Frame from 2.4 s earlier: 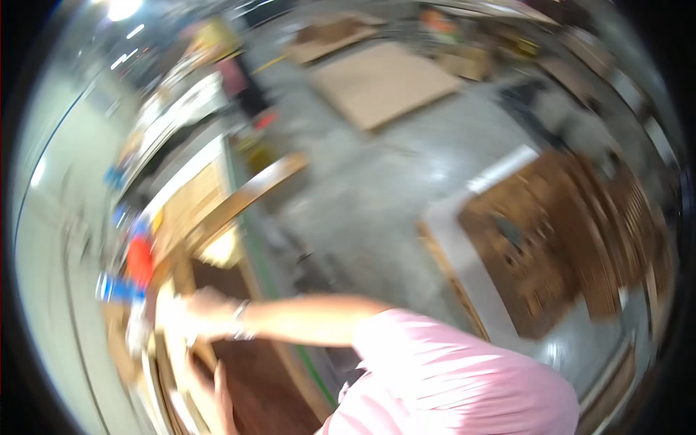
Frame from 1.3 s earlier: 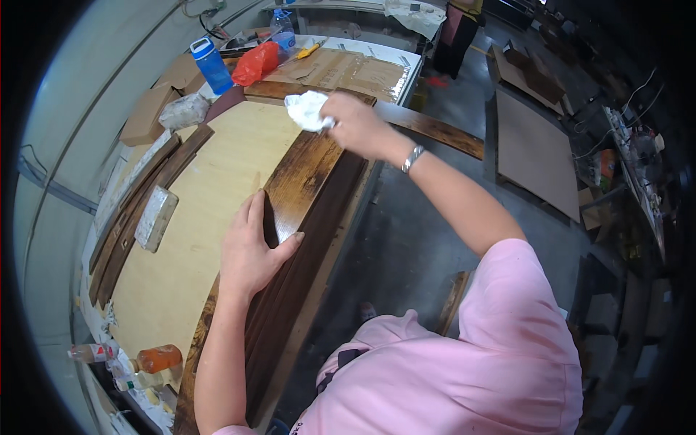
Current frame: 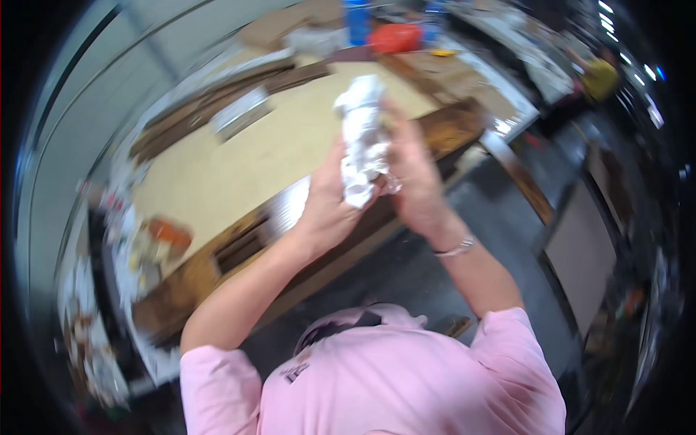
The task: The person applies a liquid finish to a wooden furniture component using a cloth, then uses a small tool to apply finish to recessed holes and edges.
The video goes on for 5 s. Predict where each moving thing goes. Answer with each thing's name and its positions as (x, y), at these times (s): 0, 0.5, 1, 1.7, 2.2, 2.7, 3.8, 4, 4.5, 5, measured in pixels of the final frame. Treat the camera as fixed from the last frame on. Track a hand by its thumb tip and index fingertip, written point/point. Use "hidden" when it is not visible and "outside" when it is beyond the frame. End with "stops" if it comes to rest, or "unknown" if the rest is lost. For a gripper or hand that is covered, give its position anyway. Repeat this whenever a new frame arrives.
white cloth: (362, 141) (175, 281) (196, 272) (197, 278) (197, 278) (194, 279) (126, 336) (146, 314) (139, 323) (118, 303)
dark slotted wooden plank: (266, 228) (266, 228) (265, 252) (254, 256) (249, 257) (246, 254) (257, 241) (251, 251) (253, 246) (233, 259)
left hand: (383, 191)/(359, 131) (209, 300)/(177, 266) (228, 309)/(226, 291) (218, 307)/(217, 293) (215, 308)/(217, 295) (212, 309)/(213, 295) (123, 336)/(112, 326) (171, 334)/(159, 316) (150, 334)/(134, 315) (99, 321)/(107, 302)
right hand: (388, 146)/(373, 102) (265, 284)/(222, 222) (263, 282)/(219, 236) (257, 281)/(220, 239) (259, 278)/(220, 236) (258, 278)/(219, 237) (269, 275)/(227, 233) (266, 276)/(225, 234) (273, 273)/(227, 231) (185, 294)/(148, 237)

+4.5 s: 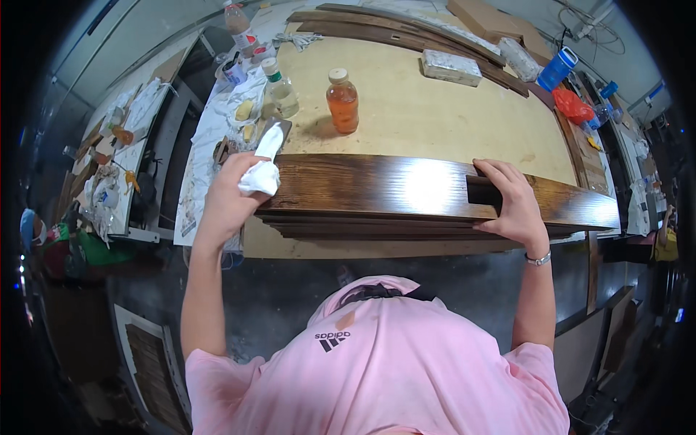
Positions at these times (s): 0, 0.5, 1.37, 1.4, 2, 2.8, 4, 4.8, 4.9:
white cloth: (262, 171) (264, 129) (302, 90) (304, 88) (359, 91) (285, 131) (286, 129) (235, 200) (255, 190)
dark slotted wooden plank: (484, 191) (488, 193) (488, 193) (488, 193) (488, 193) (488, 193) (488, 193) (465, 193) (486, 185)
left hand: (266, 191)/(263, 157) (210, 131)/(241, 117) (246, 78)/(265, 75) (249, 76)/(267, 73) (344, 116)/(351, 82) (268, 126)/(273, 104) (267, 108)/(276, 105) (233, 224)/(246, 201) (268, 235)/(291, 210)
right hand: (480, 223)/(479, 164) (424, 185)/(422, 104) (345, 109)/(350, 89) (350, 102)/(354, 85) (384, 56)/(366, 58) (339, 114)/(327, 90) (361, 119)/(351, 91) (412, 235)/(382, 150) (407, 231)/(391, 153)

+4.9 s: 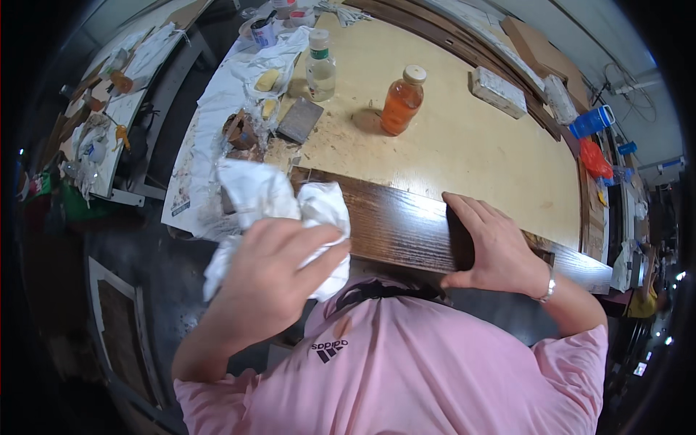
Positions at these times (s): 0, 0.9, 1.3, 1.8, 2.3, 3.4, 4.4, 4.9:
white cloth: (288, 212) (243, 235) (258, 200) (311, 190) (349, 233) (489, 237) (565, 290) (556, 295)
dark slotted wooden plank: (527, 252) (532, 263) (535, 260) (548, 262) (536, 262) (494, 234) (592, 245) (585, 243)
left hand: (301, 272)/(335, 248) (240, 224)/(257, 195) (220, 175)/(235, 153) (293, 182)/(310, 147) (323, 250)/(350, 236) (474, 258)/(494, 234) (554, 316)/(561, 306) (546, 315)/(558, 307)
right hand: (445, 282)/(451, 196) (442, 268)/(454, 202) (442, 268)/(453, 200) (409, 222)/(415, 109) (424, 274)/(428, 191) (557, 288)/(588, 258) (609, 295)/(612, 298) (582, 295)/(577, 303)

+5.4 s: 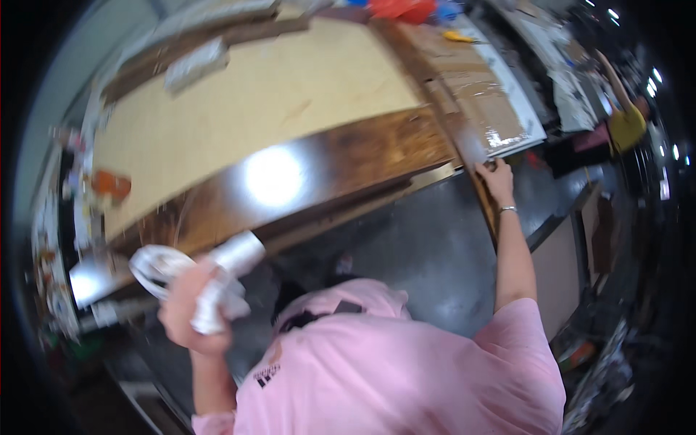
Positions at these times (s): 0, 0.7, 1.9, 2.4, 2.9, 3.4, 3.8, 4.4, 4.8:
white cloth: (207, 277) (142, 248) (135, 248) (103, 291) (95, 283) (154, 236) (157, 233) (154, 241) (171, 247)
dark slotted wooden plank: (446, 109) (454, 96) (401, 69) stops
dark slotted wooden plank: (147, 250) (147, 250) (126, 257) (142, 256) (82, 297) (116, 270) (118, 266) (115, 267) (134, 265)
left hand: (217, 294)/(207, 270) (152, 242)/(144, 221) (181, 255)/(164, 220) (108, 288)/(101, 275) (86, 301)/(72, 279) (122, 272)/(118, 271) (118, 273)/(116, 271) (120, 258)/(117, 250) (120, 251)/(118, 249)
right hand: (476, 165)/(493, 163) (481, 177)/(494, 162) (290, 228)/(245, 154) (281, 232)/(251, 155) (117, 269)/(103, 254) (167, 264)/(161, 259) (172, 265)/(163, 257) (166, 271)/(158, 264) (180, 282)/(167, 267)

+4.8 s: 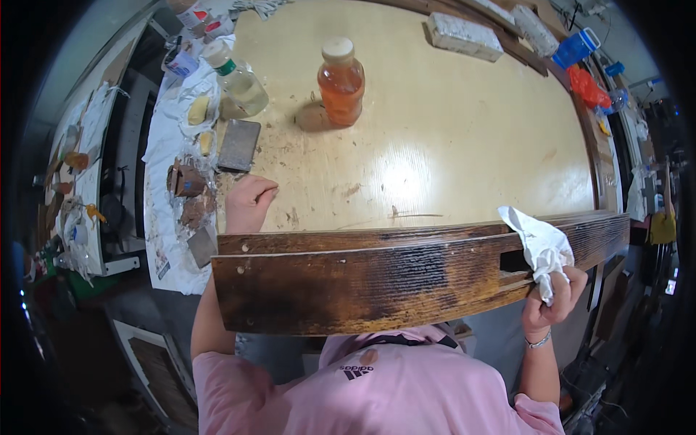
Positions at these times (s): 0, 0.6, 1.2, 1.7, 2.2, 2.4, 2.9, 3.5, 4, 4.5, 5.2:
white cloth: (544, 250) (546, 257) (548, 251) (536, 241) (532, 240) (529, 242) (531, 243) (531, 246) (528, 246) (521, 240) (521, 238)
small metal blade: hidden (254, 209) (267, 207) (266, 198) (334, 278) (343, 271) (402, 272) (319, 253) (250, 234) (390, 237) (348, 227)
left hand: (274, 192)/(273, 189) (255, 201)/(252, 191) (257, 218)/(252, 213) (256, 208)/(253, 203) (301, 294)/(317, 282) (313, 288)/(325, 279) (366, 287)/(386, 278) (384, 256)/(395, 249) (249, 259)/(247, 250) (381, 262)/(387, 237) (343, 242)/(343, 218)
right hand: (543, 285)/(552, 271) (545, 290)/(553, 278) (547, 283)/(554, 272) (533, 278)/(544, 267) (528, 277)/(538, 264) (525, 280)/(536, 267) (517, 283)/(535, 272) (515, 284)/(534, 275) (511, 286)/(532, 268) (503, 284)/(526, 267) (503, 284)/(524, 259)

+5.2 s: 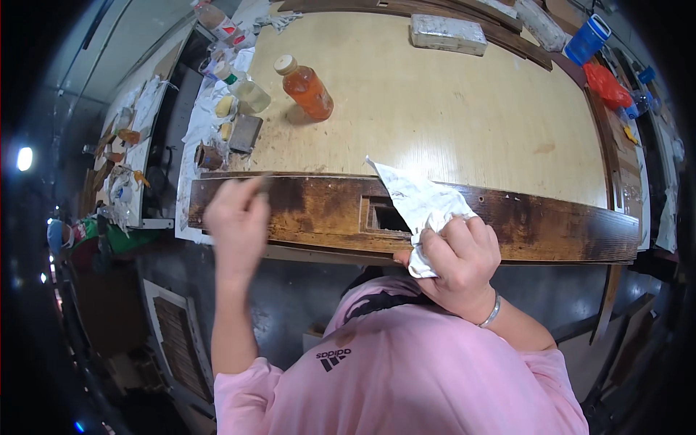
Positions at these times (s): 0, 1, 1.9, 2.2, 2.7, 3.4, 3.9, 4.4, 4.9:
white cloth: (424, 210) (425, 212) (490, 245) (523, 290) (587, 284) stops
dark slotted wooden plank: (399, 216) (396, 216) (413, 215) (422, 218) (506, 221) (513, 234) (510, 235) (479, 226) (446, 222)
small metal blade: (264, 184) (230, 188) (324, 174) (479, 211) (567, 224) (571, 208) (563, 201) (514, 198) (485, 187)
left hand: (259, 194)/(261, 178) (231, 193)/(231, 181) (326, 191)/(328, 181) (454, 194)/(469, 190) (552, 222)/(564, 222) (558, 211)/(568, 207) (551, 205)/(563, 203) (504, 204)/(513, 202) (475, 193)/(486, 189)
right hand: (398, 254)/(429, 234) (396, 258)/(426, 234) (486, 282)/(510, 287) (530, 296)/(535, 275) (583, 268)/(591, 258) (578, 262)/(586, 256) (578, 264)/(586, 256) stops

